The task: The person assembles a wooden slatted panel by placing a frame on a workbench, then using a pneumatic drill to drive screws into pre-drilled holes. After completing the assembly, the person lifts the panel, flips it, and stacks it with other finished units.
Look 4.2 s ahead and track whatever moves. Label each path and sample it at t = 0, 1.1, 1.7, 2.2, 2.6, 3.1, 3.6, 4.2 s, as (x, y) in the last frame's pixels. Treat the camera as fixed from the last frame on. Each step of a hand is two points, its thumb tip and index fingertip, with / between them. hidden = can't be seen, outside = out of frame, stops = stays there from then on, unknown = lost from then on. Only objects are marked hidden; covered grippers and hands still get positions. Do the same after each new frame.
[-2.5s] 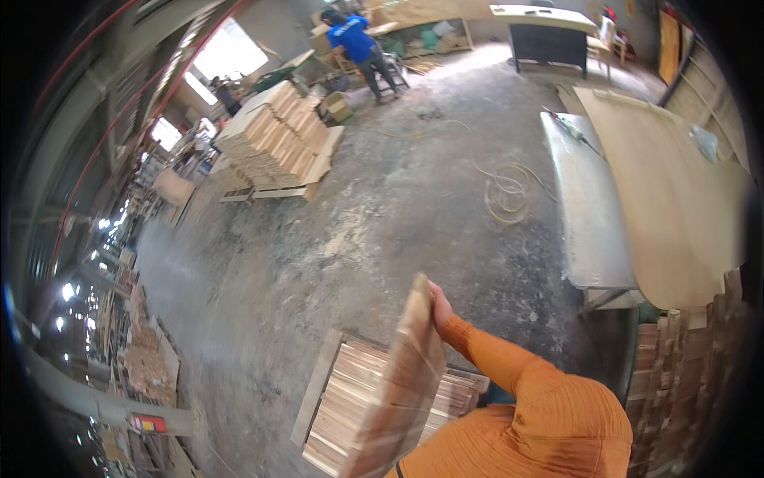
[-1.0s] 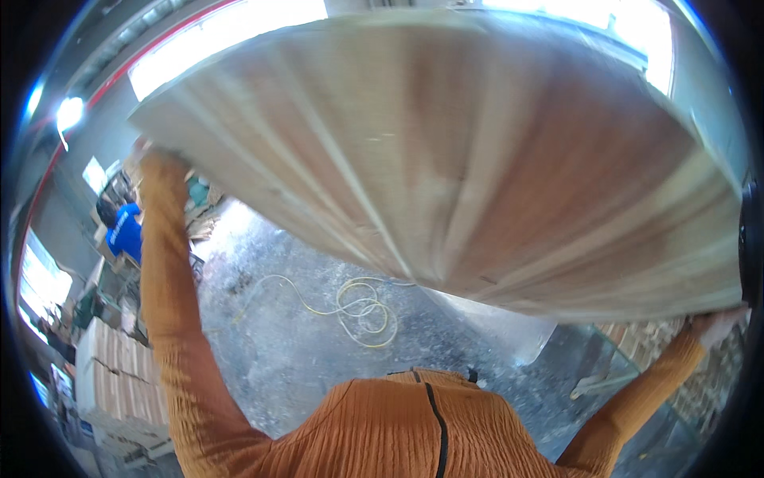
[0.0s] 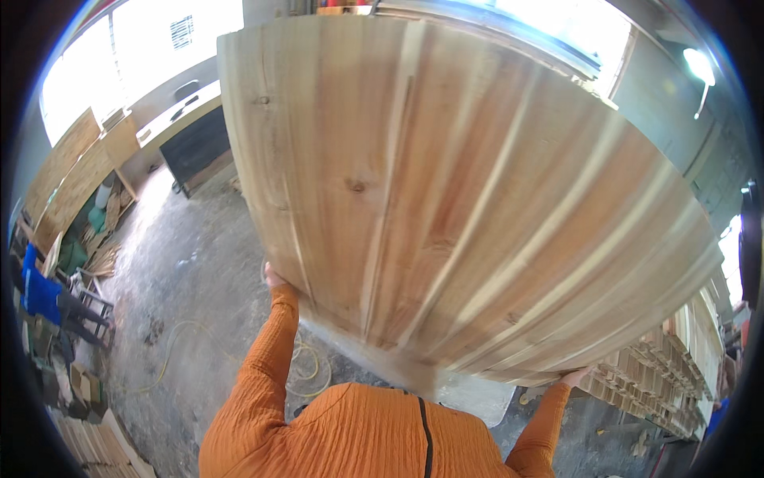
striped wooden slatted panel: (442, 221) (436, 282) (437, 236) (429, 237) (429, 230) (430, 225) (441, 219) (441, 219)
left hand: (263, 256)/(279, 247) (332, 218)/(318, 224) (339, 225)/(319, 213) (326, 216)/(303, 208) (312, 235)/(295, 219) (258, 412)/(254, 418) (191, 381)/(195, 382) (187, 382)/(189, 386)
right hand: (594, 364)/(584, 355) (545, 362)/(540, 377) (534, 308)/(538, 319) (523, 308)/(518, 312) (516, 310)/(526, 311) (387, 283)/(395, 265) (350, 254)/(371, 245) (345, 231)/(375, 235)

